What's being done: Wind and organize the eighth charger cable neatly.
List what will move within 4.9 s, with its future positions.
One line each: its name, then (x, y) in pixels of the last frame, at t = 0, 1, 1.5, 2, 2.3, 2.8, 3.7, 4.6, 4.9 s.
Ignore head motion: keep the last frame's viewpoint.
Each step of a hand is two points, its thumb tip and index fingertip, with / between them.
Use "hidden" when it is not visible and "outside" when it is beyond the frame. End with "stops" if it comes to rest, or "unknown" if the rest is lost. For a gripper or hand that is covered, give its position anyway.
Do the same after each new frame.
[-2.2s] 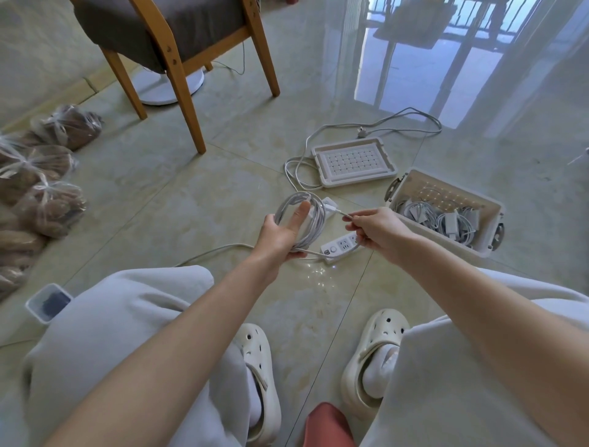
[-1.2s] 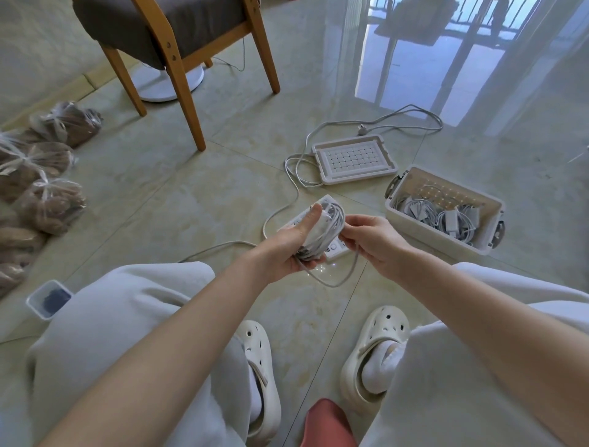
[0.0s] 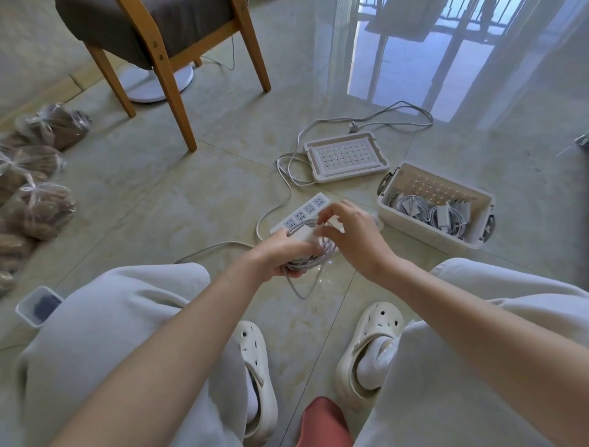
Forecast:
white charger with coiled grey cable: (308, 244) (318, 218) (324, 231) (319, 241) (318, 238) (317, 229) (325, 242) (335, 220) (358, 194)
left hand: (325, 248)/(309, 238) (331, 228)/(335, 222) (338, 235)/(340, 242) (336, 252)/(333, 243) (336, 249)/(312, 233) (332, 239)/(305, 226) (341, 250)/(339, 241) (351, 232)/(322, 215) (381, 214)/(346, 192)
right hand: (315, 227)/(317, 223) (338, 215)/(333, 219) (356, 228)/(351, 216) (328, 231)/(331, 227) (332, 239)/(333, 233) (343, 231)/(342, 230) (331, 230)/(328, 215) (365, 192)/(363, 199) (358, 171)/(365, 193)

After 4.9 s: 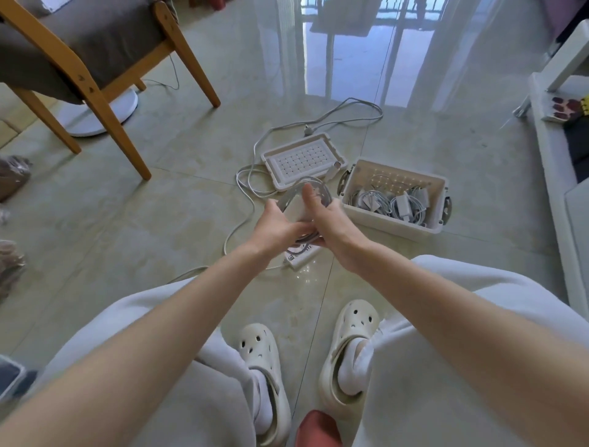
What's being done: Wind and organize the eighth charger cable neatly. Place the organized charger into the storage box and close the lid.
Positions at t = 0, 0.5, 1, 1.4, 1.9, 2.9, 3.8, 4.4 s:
white charger with coiled grey cable: (302, 206) (350, 161) (368, 180) (364, 194) (363, 189) hidden hidden hidden
beige perforated box lid: (303, 161) (303, 161) (303, 161) (305, 159) (308, 174) (377, 167) (400, 176) (394, 187)
left hand: (325, 224)/(291, 205) (367, 173)/(348, 161) (334, 192)/(335, 180) (310, 186)/(311, 173) (311, 204)/(306, 191) (373, 188)/(367, 185) (386, 192)/(384, 189) (387, 208)/(386, 203)
right hand: (295, 185)/(312, 203) (322, 142)/(353, 155) (358, 173)/(372, 162) (373, 184)/(367, 164) (371, 183)/(371, 160) (388, 192)/(380, 195) (408, 184)/(419, 169) (388, 201)/(396, 184)

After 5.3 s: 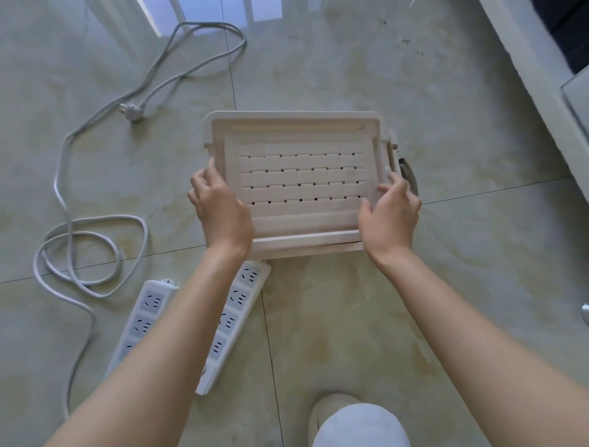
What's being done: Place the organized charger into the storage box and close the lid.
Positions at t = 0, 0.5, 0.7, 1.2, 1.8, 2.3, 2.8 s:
beige perforated box lid: (300, 180) (301, 164) (314, 192) stops
left hand: (218, 195)/(203, 157) (204, 170)/(218, 173) (228, 192)/(229, 195) (308, 224)/(301, 189) (309, 223)/(303, 188) (237, 212)/(229, 207) (221, 229)/(219, 190)
right hand: (369, 195)/(395, 170) (397, 175)/(424, 159) (383, 206)/(408, 182) (393, 202)/(434, 195) (403, 219)/(408, 186) (319, 214)/(331, 181) (320, 213)/(332, 181)

